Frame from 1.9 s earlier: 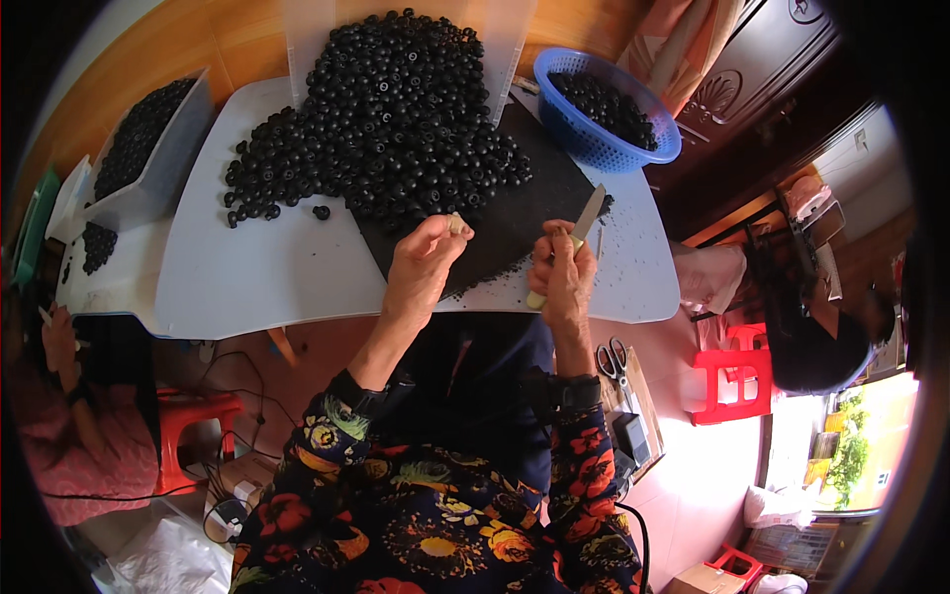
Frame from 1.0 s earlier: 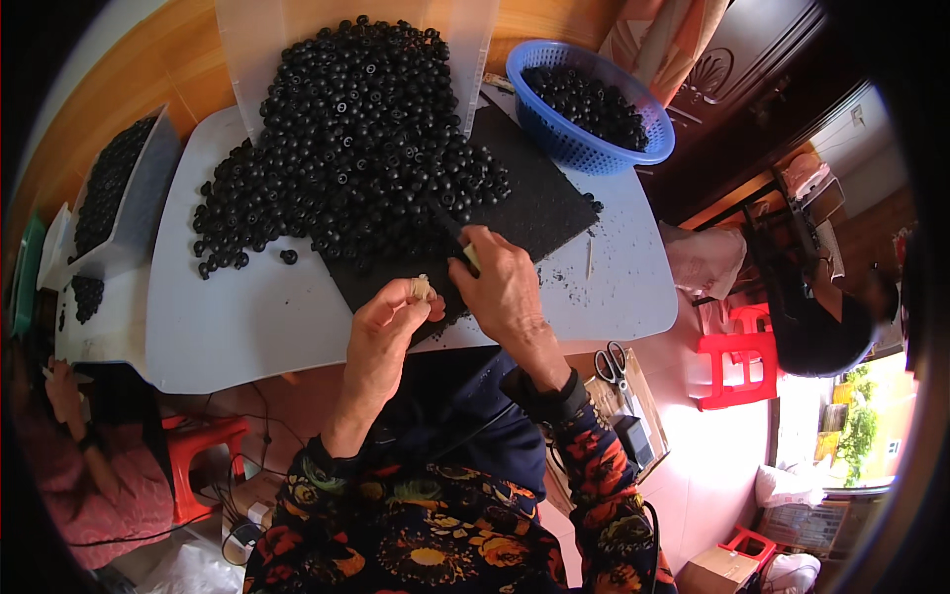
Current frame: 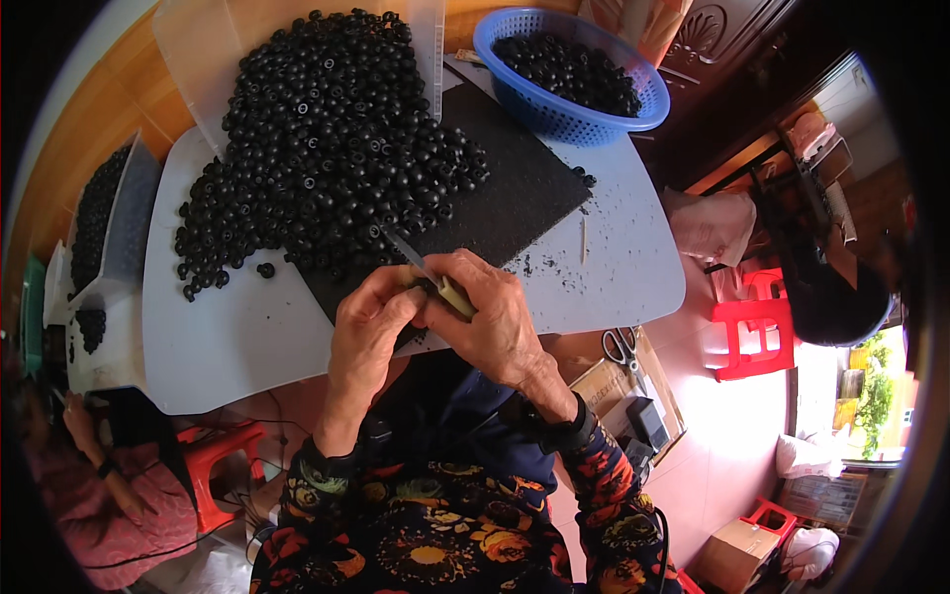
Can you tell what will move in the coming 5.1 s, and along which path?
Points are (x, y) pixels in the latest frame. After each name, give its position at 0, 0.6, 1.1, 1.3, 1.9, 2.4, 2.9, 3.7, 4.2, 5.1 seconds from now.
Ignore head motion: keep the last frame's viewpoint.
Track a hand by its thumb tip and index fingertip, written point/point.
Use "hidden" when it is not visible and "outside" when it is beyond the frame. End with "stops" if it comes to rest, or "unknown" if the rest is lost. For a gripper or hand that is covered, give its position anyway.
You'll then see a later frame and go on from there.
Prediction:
small knife with pale green handle: (439, 284) (493, 282) (479, 328) (480, 331) (478, 327) (479, 328) (480, 328) (541, 293) (539, 288) (493, 171)
black plastic bead: (425, 285) (443, 294) (452, 298) (454, 304) (456, 303) (458, 304) (459, 305) (478, 315) (491, 306) hidden
left hand: (410, 292)/(422, 276) (439, 306)/(445, 285) (441, 309)/(452, 283) (444, 315)/(457, 289) (444, 315)/(457, 288) (447, 317)/(461, 293) (447, 317)/(462, 294) (477, 325)/(482, 306) (481, 313)/(494, 294) (441, 303)/(451, 286)
right hand: (431, 305)/(430, 267) (463, 286)/(458, 298) (467, 335)/(490, 325) (466, 339)/(491, 326) (464, 338)/(489, 326) (464, 338)/(488, 326) (465, 338)/(487, 325) (516, 291)/(509, 298) (503, 297)/(496, 293) (490, 183)/(487, 163)

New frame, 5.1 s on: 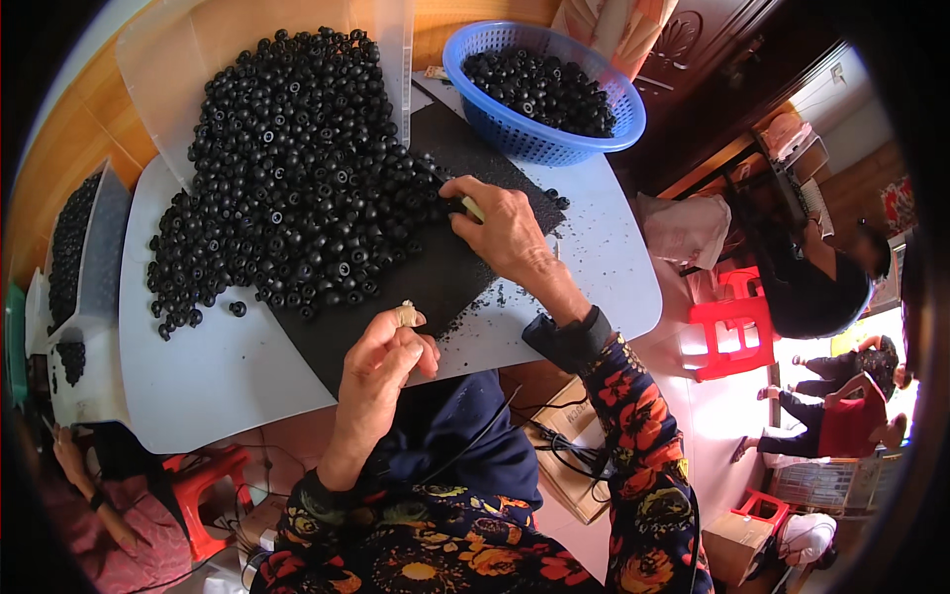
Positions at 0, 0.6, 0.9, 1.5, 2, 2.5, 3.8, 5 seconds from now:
small knife with pale green handle: (463, 199) (462, 235) (443, 335) (481, 332) (483, 336) (489, 338) (471, 370) (468, 370)
black plastic bead: (453, 205) (447, 249) (428, 338) (438, 341) (439, 337) (441, 346) stops
left hand: (414, 340)/(423, 321) (408, 335)/(419, 321) (414, 338)/(426, 324) (433, 349)/(435, 323) (436, 348)/(439, 330) (439, 352)/(442, 332) (430, 354)/(448, 332) (432, 365)/(447, 337)
right hand: (460, 211)/(457, 190) (450, 263)/(457, 240) (438, 355)/(438, 326) (446, 353)/(440, 337) (458, 345)/(444, 353) (466, 340)/(449, 358) (461, 379)/(484, 366) (458, 379)/(480, 366)

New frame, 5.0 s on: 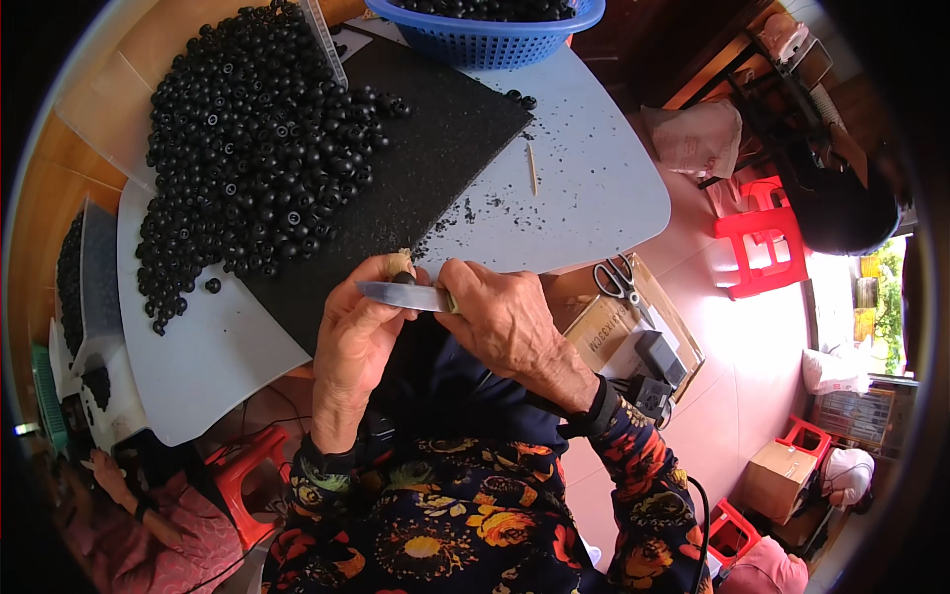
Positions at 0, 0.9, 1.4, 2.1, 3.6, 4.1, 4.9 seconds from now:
small knife with pale green handle: (444, 300) (463, 280) (457, 294) (438, 311) (523, 22) (416, 108) (419, 264)
black plastic bead: (404, 279) (401, 308) (393, 290) (404, 293) hidden hidden hidden
black plastic bead: hidden hidden hidden hidden hidden (404, 114) (391, 263)
left hand: (391, 297)/(407, 265) (392, 320)/(407, 294) (381, 301)/(405, 276) (387, 310)/(408, 280) (374, 277)/(382, 255) (387, 284)/(398, 262) (378, 268)/(394, 251)
right hand: (436, 311)/(456, 293) (422, 299)/(427, 313) (431, 302)/(445, 299) (435, 331)/(437, 297) outside/(471, 30) (411, 127)/(420, 104) (415, 286)/(409, 247)

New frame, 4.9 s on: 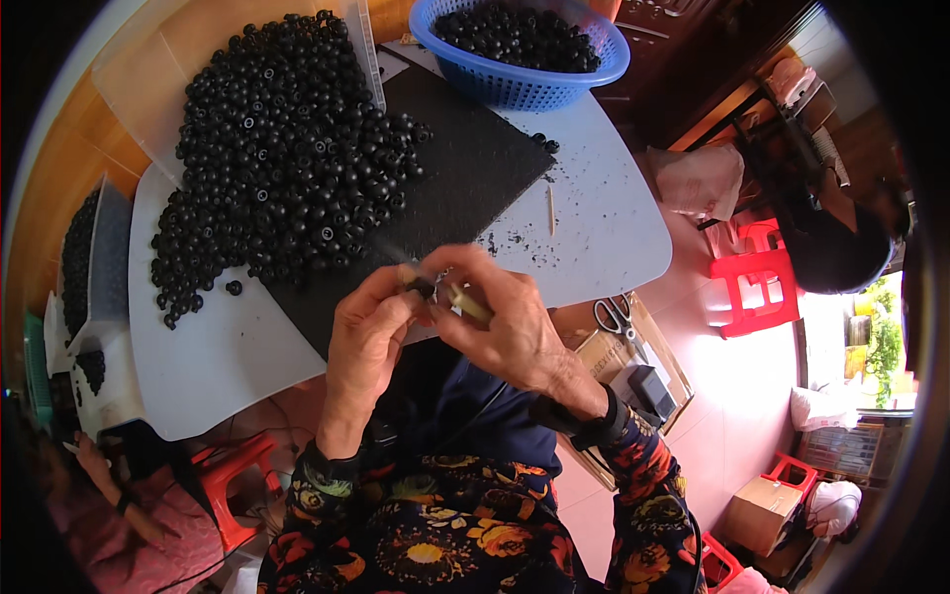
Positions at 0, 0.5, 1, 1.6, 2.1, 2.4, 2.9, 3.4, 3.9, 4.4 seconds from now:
small knife with pale green handle: (450, 293) (478, 300) (476, 288) (461, 316) (462, 317) (480, 271) (483, 287) (482, 286) (473, 298) (445, 312)
black plastic bead: (423, 288) (419, 293) (431, 305) (424, 294) (427, 297) (428, 342) (430, 309) (435, 302) (419, 293) (412, 289)
left hand: (409, 292)/(425, 278) (409, 303)/(425, 282) (423, 314)/(436, 291) (411, 308)/(426, 278) (413, 311)/(430, 283) (421, 356)/(438, 331) (426, 317)/(435, 296) (431, 313)/(442, 289) (418, 302)/(427, 283) (404, 300)/(413, 280)
right hand: (444, 311)/(442, 276) (468, 311)/(465, 298) (448, 293)/(451, 295) (446, 328)/(454, 303) (444, 327)/(461, 307) (469, 290)/(489, 282) (449, 296)/(454, 307) (456, 290)/(454, 300) (458, 305)/(454, 308) (437, 322)/(445, 308)

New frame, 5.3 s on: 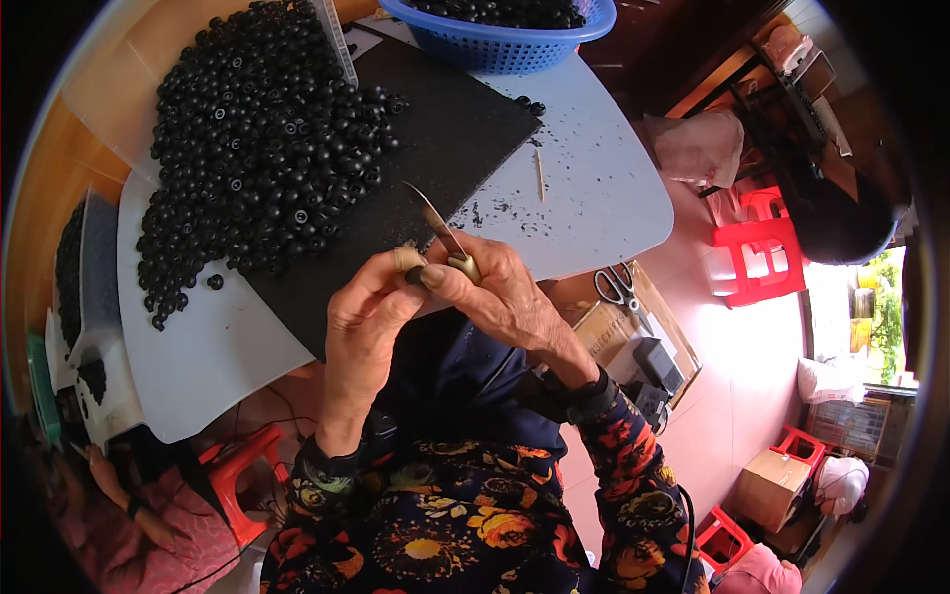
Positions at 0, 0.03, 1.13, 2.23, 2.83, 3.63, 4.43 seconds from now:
small knife with pale green handle: (459, 257) (461, 256) (533, 4) (409, 224) (444, 230) (435, 292) (483, 239)
black plastic bead: hidden hidden hidden (387, 245) (386, 268) (401, 272) (397, 300)
left hand: (411, 285)/(420, 259) (415, 285)/(422, 259) (373, 270)/(389, 254) (382, 265)/(383, 237) (384, 278)/(397, 257) (387, 288)/(399, 257) (400, 315)/(415, 286)
right hand: (434, 265)/(432, 276) (432, 265)/(433, 275) (471, 17)/(490, 8) (408, 253)/(404, 232) (417, 252)/(416, 261) (425, 303)/(443, 287) (461, 243)/(470, 244)

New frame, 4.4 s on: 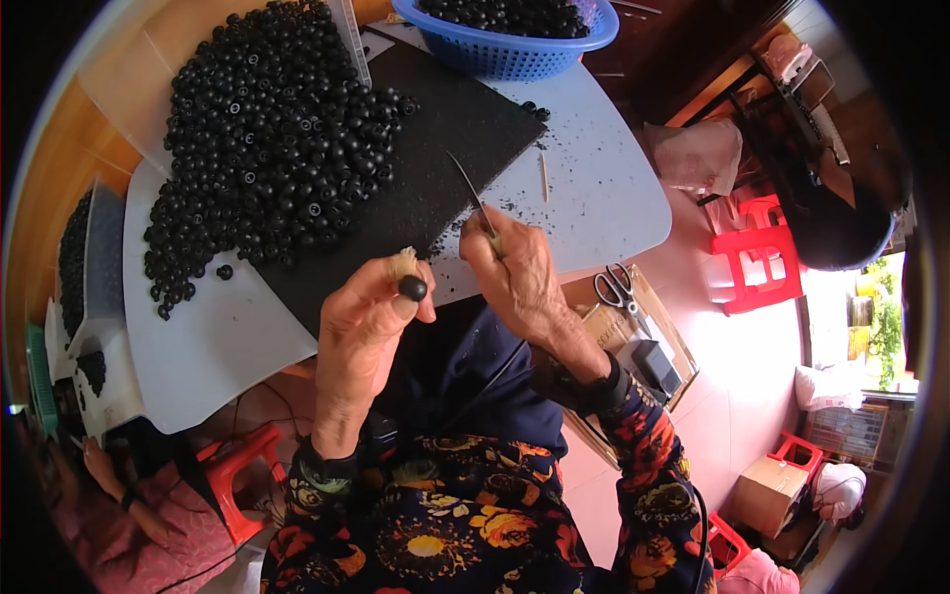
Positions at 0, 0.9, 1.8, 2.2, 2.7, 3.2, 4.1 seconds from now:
small knife with pale green handle: (493, 236) (449, 284) (458, 263) (483, 258) (462, 261) (456, 294) (462, 285)
black plastic bead: (413, 288) (411, 262) (394, 290) (400, 275) (414, 277) (414, 280) (422, 294)
left hand: (415, 302)/(429, 275) (406, 276)/(414, 254) (397, 302)/(409, 273) (396, 285)/(406, 257) (407, 284)/(415, 256) (398, 286)/(427, 271) (407, 295)/(435, 279)
right hand: (472, 239)/(480, 240) (437, 300)/(455, 283) (453, 267)/(462, 263) (452, 264)/(449, 278) (430, 270)/(438, 282) (448, 306)/(460, 283) (447, 302)/(470, 285)

